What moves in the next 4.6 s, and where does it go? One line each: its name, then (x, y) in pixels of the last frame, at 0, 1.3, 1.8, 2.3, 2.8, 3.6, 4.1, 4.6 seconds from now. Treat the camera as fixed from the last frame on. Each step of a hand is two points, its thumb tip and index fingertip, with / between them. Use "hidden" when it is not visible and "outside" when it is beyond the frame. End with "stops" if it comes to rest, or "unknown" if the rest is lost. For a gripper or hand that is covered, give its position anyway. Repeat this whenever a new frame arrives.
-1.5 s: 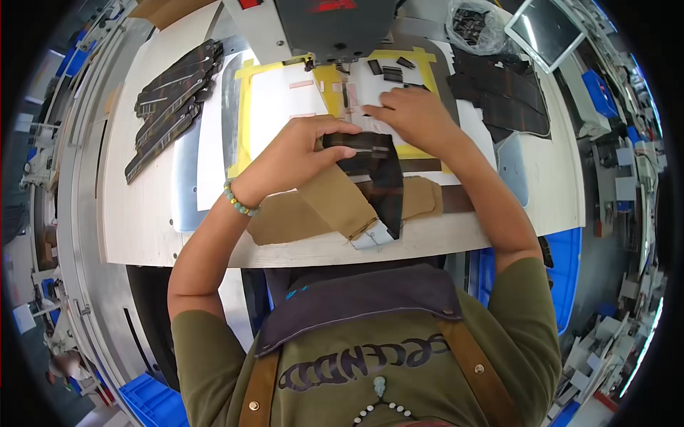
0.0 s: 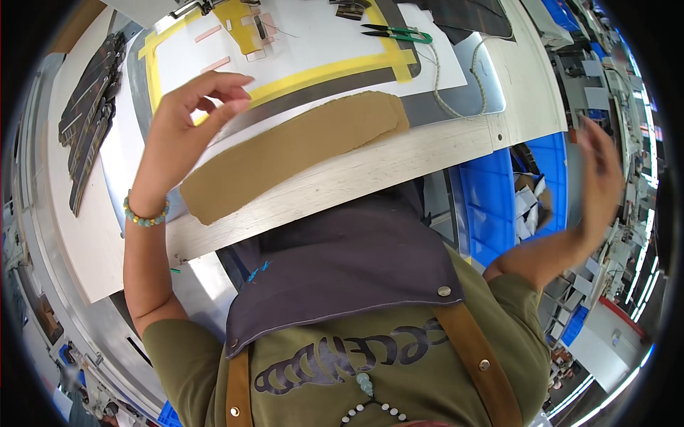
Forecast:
tan fabric strip: (294, 152) (268, 121) (272, 119) (272, 118) (181, 93) (191, 102) (202, 103) (159, 92)
stack of tan fabric strips: (296, 156) (281, 129) (285, 128) (269, 136) stops
left hand: (240, 103)/(249, 85) (287, 130)/(282, 81) (300, 106)/(300, 87) (293, 110)/(296, 101) (114, 148)/(108, 137) (224, 81)/(220, 61) (233, 93)/(220, 83) (179, 78)/(177, 70)
right hand: (583, 137)/(586, 119) (331, 96)/(335, 85) (345, 102)/(335, 90) (334, 93)/(332, 83) (258, 50)/(263, 52) (284, 83)/(256, 56) (305, 97)/(287, 71) (327, 55)/(324, 52)

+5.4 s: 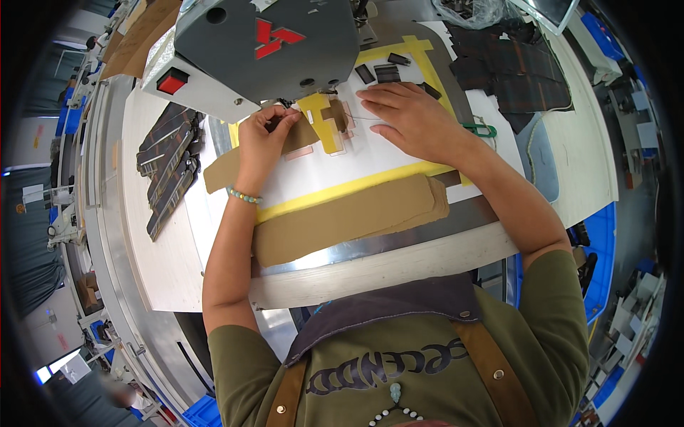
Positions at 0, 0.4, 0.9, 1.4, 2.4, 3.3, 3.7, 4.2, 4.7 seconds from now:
plaid zipper panel: (171, 196) (171, 196) (171, 196) (171, 196) (152, 191) (298, 212) (245, 182) (255, 183) (247, 167)
left hand: (293, 117)/(291, 121) (293, 118)/(291, 121) (294, 117)/(292, 119) (275, 128)/(265, 120) (148, 197)/(150, 193) (308, 210)/(305, 201) (238, 164)/(239, 166) (262, 155)/(257, 159) (241, 147)/(242, 151)
right hand: (376, 130)/(368, 104) (373, 134)/(362, 107) (367, 145)/(350, 115) (365, 150)/(346, 126) (372, 140)/(353, 116) (325, 217)/(308, 185) (361, 134)/(358, 124) (367, 143)/(349, 128) (362, 139)/(348, 126)

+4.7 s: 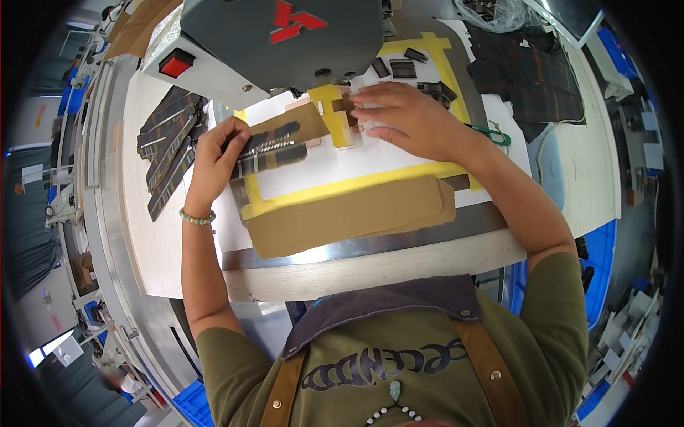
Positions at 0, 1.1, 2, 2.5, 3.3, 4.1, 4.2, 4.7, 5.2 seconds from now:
plaid zipper panel: (251, 155) (286, 128) stops
left hand: (246, 134)/(246, 138) (299, 106)/(291, 106) (305, 167)/(309, 128) stops
right hand: (372, 134)/(359, 119) (376, 143)/(355, 120) (374, 149)/(356, 122) (375, 146)/(356, 118) (379, 144)/(364, 117) stops

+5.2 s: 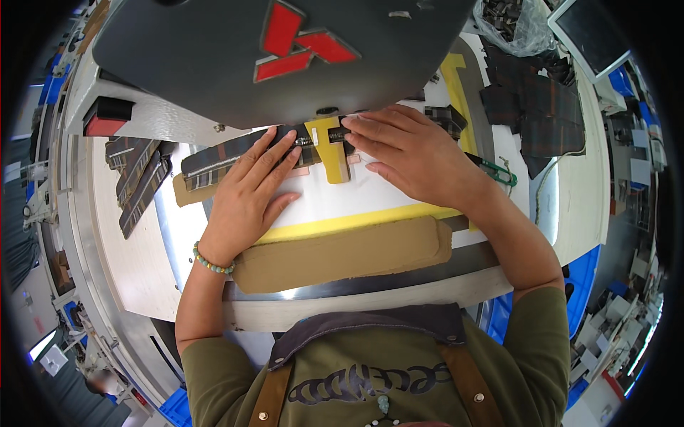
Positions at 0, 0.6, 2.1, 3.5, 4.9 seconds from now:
small plaid fabric tab: hidden hidden (451, 110) (425, 131) (340, 129)
left hand: (295, 198)/(298, 150) (295, 196)/(298, 150) outside (369, 175)/(365, 151) (334, 182)/(330, 132)
right hand: (373, 167)/(357, 139) (373, 162)/(359, 142) (449, 111)/(439, 92) (433, 126)/(424, 121) (369, 158)/(358, 138)

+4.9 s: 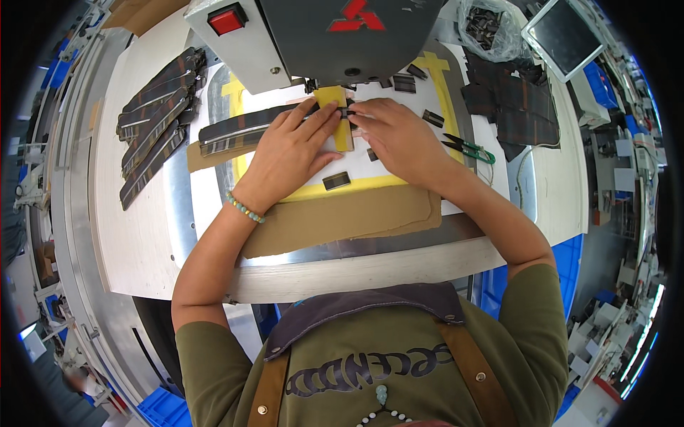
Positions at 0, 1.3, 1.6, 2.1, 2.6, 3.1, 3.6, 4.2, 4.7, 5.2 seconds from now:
small plaid fabric tab: (346, 112) (349, 113) (348, 112) (348, 112) (349, 103) (350, 94) (352, 93) (350, 105) (344, 109) (344, 109)
small plaid fabric tab: (336, 180) (336, 180) (336, 180) (336, 180) (336, 180) (336, 180) (336, 180) (336, 180) (336, 180) (385, 175)
small plaid fabric tab: (373, 154) (373, 154) (373, 154) (373, 154) (373, 154) (373, 154) (373, 154) (373, 154) (373, 154) (387, 132)
right hand: (369, 138)/(361, 120) (374, 141)/(363, 118) (383, 115)/(375, 89) (360, 99)/(352, 86) (388, 115)/(372, 99) (388, 101)/(371, 86) (388, 101)/(370, 84) (388, 110)/(372, 94) (435, 110)/(423, 97) (400, 180)/(383, 147)

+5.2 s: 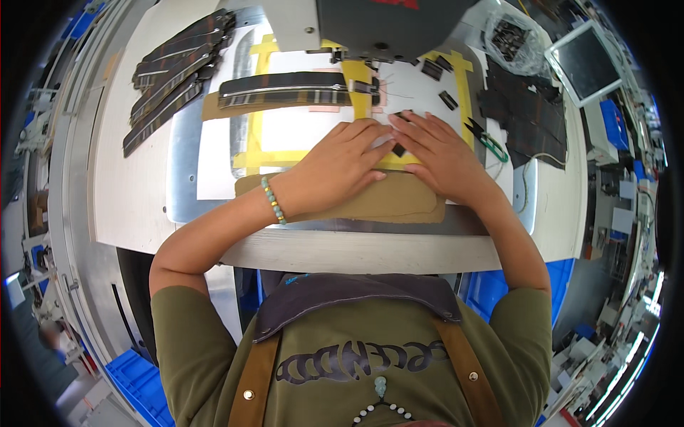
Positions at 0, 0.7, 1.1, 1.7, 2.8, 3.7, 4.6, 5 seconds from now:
small plaid fabric tab: (399, 148) (441, 108) (441, 108) (441, 108) hidden hidden hidden hidden
small plaid fabric tab: (404, 116) (447, 86) (447, 86) (447, 86) hidden hidden hidden hidden
long dark plaid strip: hidden (538, 131) (540, 122) (551, 122) (440, 104) (446, 104) (460, 107) (466, 108)
left hand: (376, 177)/(387, 144) (275, 132)/(283, 106) outside/(375, 426) (357, 223)/(380, 196) (354, 124)/(373, 97) (366, 137)/(381, 96) (365, 131)/(377, 97) (362, 131)/(375, 98)
right hand: (408, 167)/(397, 131) (540, 124)/(538, 110) (531, 103)/(531, 89) (543, 99)/(538, 92) (398, 78)/(398, 76) (401, 79)/(397, 77) (481, 102)/(480, 97) (413, 115)/(396, 103)

